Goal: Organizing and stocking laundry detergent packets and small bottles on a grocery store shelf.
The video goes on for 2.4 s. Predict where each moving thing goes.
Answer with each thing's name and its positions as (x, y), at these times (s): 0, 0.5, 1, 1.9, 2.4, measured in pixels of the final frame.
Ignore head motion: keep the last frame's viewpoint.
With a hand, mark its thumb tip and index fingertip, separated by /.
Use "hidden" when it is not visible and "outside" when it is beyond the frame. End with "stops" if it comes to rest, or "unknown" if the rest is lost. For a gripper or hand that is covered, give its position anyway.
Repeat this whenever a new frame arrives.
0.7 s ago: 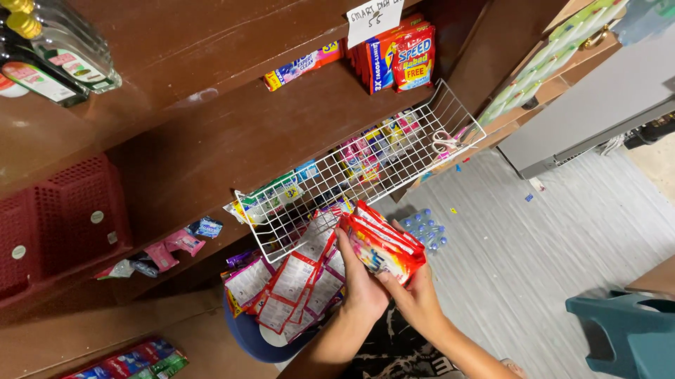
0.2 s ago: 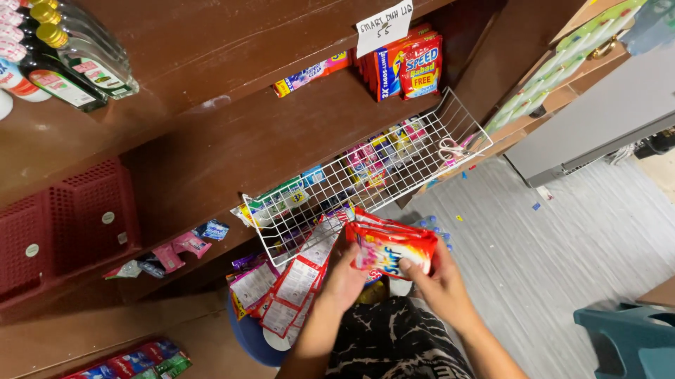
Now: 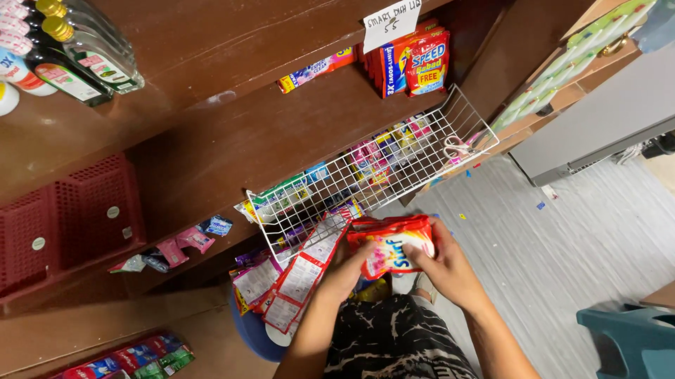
stack of red Surf detergent packets: (391, 244) (394, 198) (362, 93) hidden hidden
left hand: (372, 243)/(378, 231) (381, 198)/(368, 181) (364, 84)/(347, 56) (348, 99)/(343, 100) (353, 106)/(350, 107)
right hand: (406, 248)/(408, 225) (407, 193)/(416, 172) (373, 118)/(382, 104) (355, 115)/(363, 97) (358, 119)/(366, 99)

